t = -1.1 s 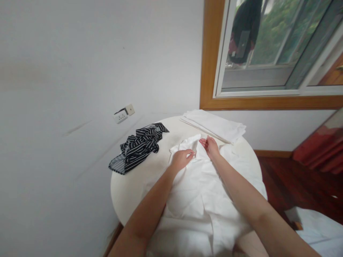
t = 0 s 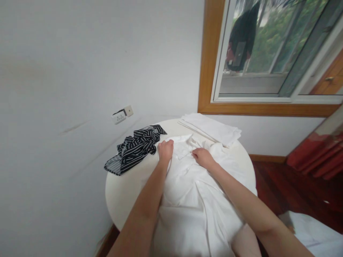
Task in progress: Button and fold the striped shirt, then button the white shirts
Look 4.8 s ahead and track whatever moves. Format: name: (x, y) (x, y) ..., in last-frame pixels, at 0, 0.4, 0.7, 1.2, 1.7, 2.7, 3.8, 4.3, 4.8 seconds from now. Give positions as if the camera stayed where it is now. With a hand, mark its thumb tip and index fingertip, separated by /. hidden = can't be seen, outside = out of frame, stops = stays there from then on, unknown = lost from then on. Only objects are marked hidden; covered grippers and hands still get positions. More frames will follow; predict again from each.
left hand: (172, 144)/(173, 143) (188, 145)/(187, 144) (190, 156)/(188, 155) (175, 145)/(178, 148) (172, 145)/(173, 149) (135, 140)/(134, 144) (182, 153)/(184, 150) (184, 153)/(185, 146) (180, 153)/(183, 151)
right hand: (193, 155)/(192, 157) (194, 144)/(193, 146) (193, 144)/(192, 146) (198, 146)/(198, 147) (194, 155)/(194, 156) (236, 138)/(236, 133) (195, 153)/(194, 152) stops

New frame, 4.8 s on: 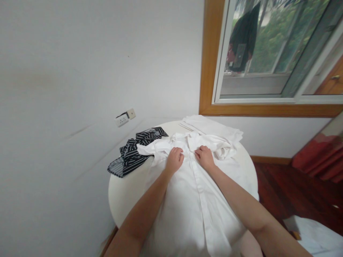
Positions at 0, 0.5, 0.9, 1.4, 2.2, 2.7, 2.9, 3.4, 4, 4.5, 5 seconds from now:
left hand: (181, 155)/(184, 154) (186, 158)/(187, 158) (186, 159)/(187, 159) (186, 159)/(187, 158) (189, 158)/(192, 155) (189, 156)/(192, 155) (189, 156)/(192, 155) (191, 157)/(192, 156) (191, 157)/(190, 158) stops
right hand: (196, 153)/(195, 153) (198, 151)/(201, 156) (203, 152)/(200, 148) (196, 156)/(192, 151) (194, 153)/(194, 154) (194, 153)/(195, 153) (194, 153)/(195, 153) (195, 152)/(196, 153) (195, 156)/(195, 157) (194, 159)/(195, 159) (194, 161)/(195, 161)

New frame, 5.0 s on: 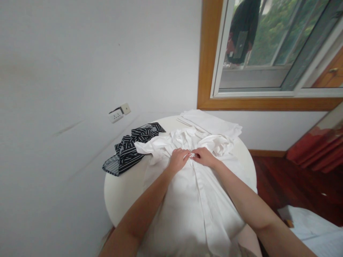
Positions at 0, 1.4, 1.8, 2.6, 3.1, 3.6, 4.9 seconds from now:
white button-up shirt: (197, 189) (193, 180) (193, 181) (193, 182) (193, 183) (193, 182) (191, 177)
left hand: (190, 155)/(190, 155) (189, 157)/(192, 156) (188, 160)/(190, 159) (189, 162)/(190, 163) (188, 164)/(189, 166) (190, 165)/(187, 165) (179, 149)/(176, 151)
right hand: (192, 158)/(193, 158) (194, 144)/(195, 144) (196, 144)/(196, 144) (194, 147)/(195, 147) (194, 148)/(196, 148) (194, 148)/(195, 148) (186, 161)/(191, 166)

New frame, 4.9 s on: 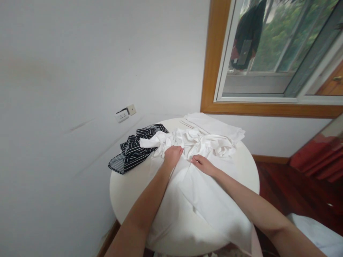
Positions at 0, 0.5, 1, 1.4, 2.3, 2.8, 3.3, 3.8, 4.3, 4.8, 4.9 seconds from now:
left hand: (182, 149)/(180, 152) (189, 160)/(192, 157) (190, 166)/(195, 163) (190, 164)/(194, 163) (192, 167)/(195, 166) (191, 167)/(192, 169) (193, 167)/(192, 167) (193, 165)/(194, 164) (193, 164)/(194, 162) (183, 159)/(186, 158) (180, 156)/(180, 152)
right hand: (190, 161)/(194, 166) (194, 157)/(196, 163) (195, 157)/(197, 163) (195, 157)/(197, 163) (193, 162)/(198, 168) (194, 161)/(201, 167) (193, 162)/(201, 168) (194, 161)/(200, 167) (194, 159)/(201, 166) (202, 151)/(204, 158) (205, 149)/(205, 149)

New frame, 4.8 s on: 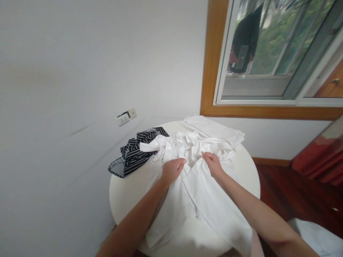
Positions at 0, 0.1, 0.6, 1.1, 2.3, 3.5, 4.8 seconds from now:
white button-up shirt: (195, 180) (195, 180) (194, 182) (189, 193) (138, 150) (131, 153) (131, 153)
white button-up shirt: (215, 128) (215, 128) (215, 128) (215, 128) (215, 128) (214, 131) (192, 150)
left hand: (183, 162)/(185, 161) (180, 159)/(180, 156) (185, 165)/(175, 155) (189, 166)/(180, 152) (138, 141)/(136, 139) (183, 163)/(185, 156) (177, 163)/(181, 159)
right hand: (202, 154)/(204, 161) (205, 152)/(205, 152) (204, 161)/(203, 155) (186, 176)/(186, 180) (209, 152)/(206, 156) (213, 144)/(213, 138) (207, 162)/(204, 161)

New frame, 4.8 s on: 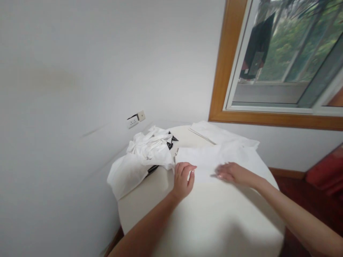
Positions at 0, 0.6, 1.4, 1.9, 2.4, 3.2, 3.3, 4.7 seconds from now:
white button-up shirt: (215, 161) (213, 168) (232, 208) (259, 236) (220, 215) (220, 207) (220, 207) (219, 211)
left hand: (192, 171)/(196, 167) (187, 167)/(189, 161) (207, 203)/(210, 187) (218, 209)/(217, 209) (190, 140)/(192, 135) (195, 160)/(198, 151) (195, 161)/(200, 151) (197, 155)/(197, 153)
right hand: (222, 171)/(218, 169) (219, 167)/(219, 164) (242, 205)/(233, 194) (257, 181)/(255, 183) (219, 140)/(216, 137) (204, 157)/(202, 154) (205, 157)/(202, 154) (210, 152)/(209, 152)

